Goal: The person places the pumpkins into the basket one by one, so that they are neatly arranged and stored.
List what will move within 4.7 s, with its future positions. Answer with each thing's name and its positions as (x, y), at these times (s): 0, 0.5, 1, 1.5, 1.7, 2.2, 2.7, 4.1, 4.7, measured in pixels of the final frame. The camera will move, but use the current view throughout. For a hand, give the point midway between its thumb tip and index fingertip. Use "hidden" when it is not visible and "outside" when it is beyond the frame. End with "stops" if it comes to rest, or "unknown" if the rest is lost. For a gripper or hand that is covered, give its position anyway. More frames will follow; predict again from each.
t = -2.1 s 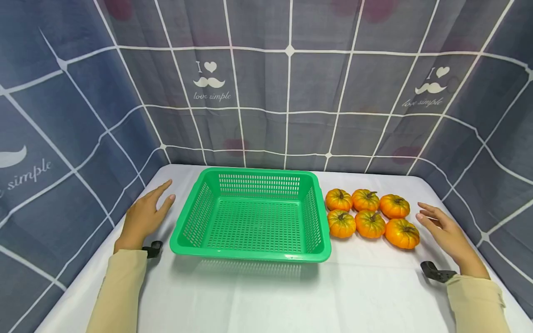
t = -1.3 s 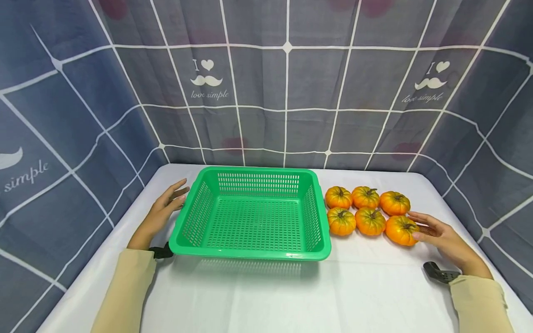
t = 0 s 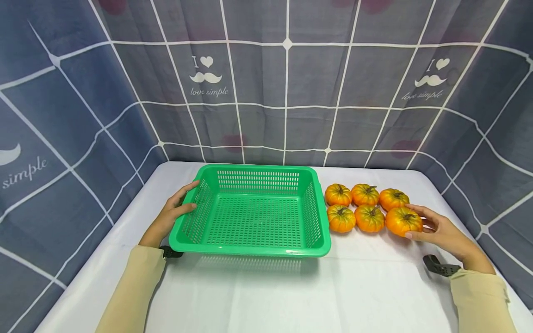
small orange pumpkin: (403, 222) (402, 217) (390, 208) (379, 204) (375, 202) (361, 200) (346, 200) (310, 196) (293, 195)
right hand: (407, 221) (406, 216) (393, 208) (382, 203) (377, 201) (362, 199) (348, 199) (310, 194) (291, 193)

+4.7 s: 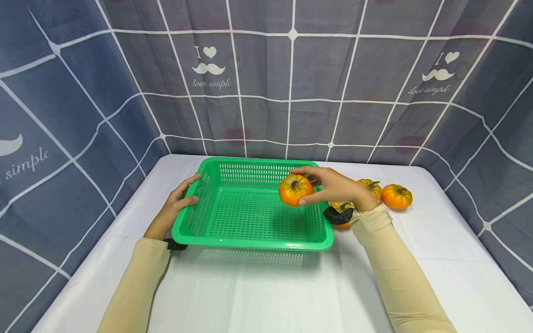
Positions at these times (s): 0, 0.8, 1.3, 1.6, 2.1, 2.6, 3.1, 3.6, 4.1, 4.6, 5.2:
small orange pumpkin: (296, 191) (272, 187) (257, 186) (252, 186) (247, 187) (240, 189) (230, 191) stops
right hand: (294, 188) (269, 185) (254, 184) (249, 185) (245, 185) (237, 188) (226, 190) (223, 191) (225, 188) (231, 183) (230, 178)

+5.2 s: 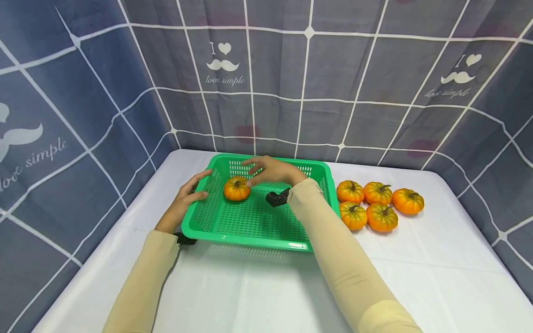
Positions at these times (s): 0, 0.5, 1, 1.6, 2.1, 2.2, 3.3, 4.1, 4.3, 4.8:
right hand: (241, 175) (243, 172) (255, 167) (278, 161) (299, 161) (305, 161) (342, 173) (369, 181) (375, 185) (386, 192)

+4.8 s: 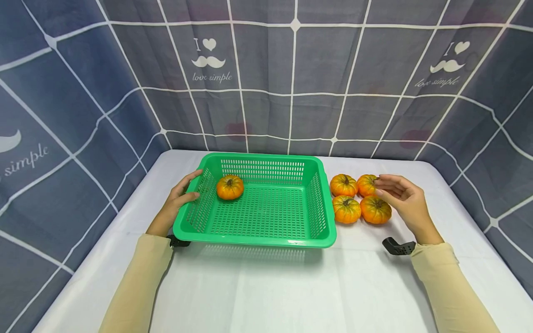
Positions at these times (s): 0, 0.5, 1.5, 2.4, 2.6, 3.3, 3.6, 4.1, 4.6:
small orange pumpkin: (376, 210) (376, 210) (376, 211) (377, 210) (377, 211) (379, 208) (381, 207) (383, 202) (377, 198)
right hand: (378, 185) (387, 192) (385, 206) (384, 211) (385, 212) (386, 208) (386, 207) (391, 204) (383, 199)

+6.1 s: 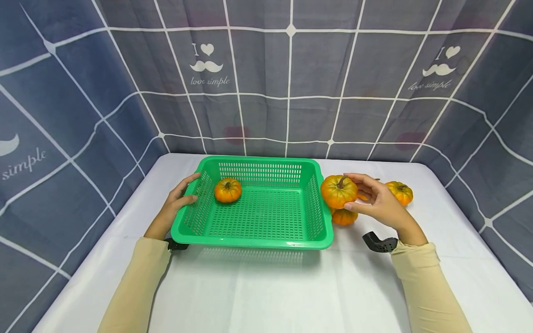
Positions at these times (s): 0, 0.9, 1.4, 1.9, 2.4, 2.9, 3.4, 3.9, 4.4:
small orange pumpkin: (339, 191) (315, 189) (296, 188) (281, 185) (269, 187) (263, 187) (258, 188) (255, 189) (254, 191)
right hand: (346, 191) (320, 188) (300, 186) (283, 183) (270, 185) (264, 184) (257, 184) (254, 186) (255, 188)

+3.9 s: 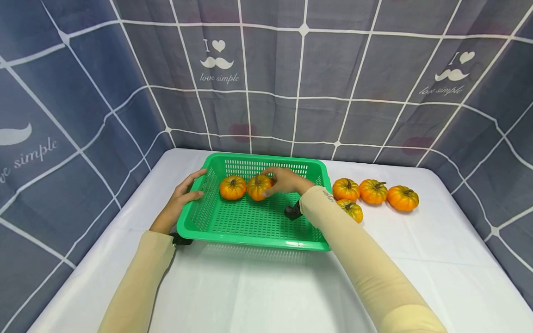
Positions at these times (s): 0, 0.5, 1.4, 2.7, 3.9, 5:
right hand: (259, 185) (260, 187) (257, 187) (263, 176) (304, 156) (356, 164)

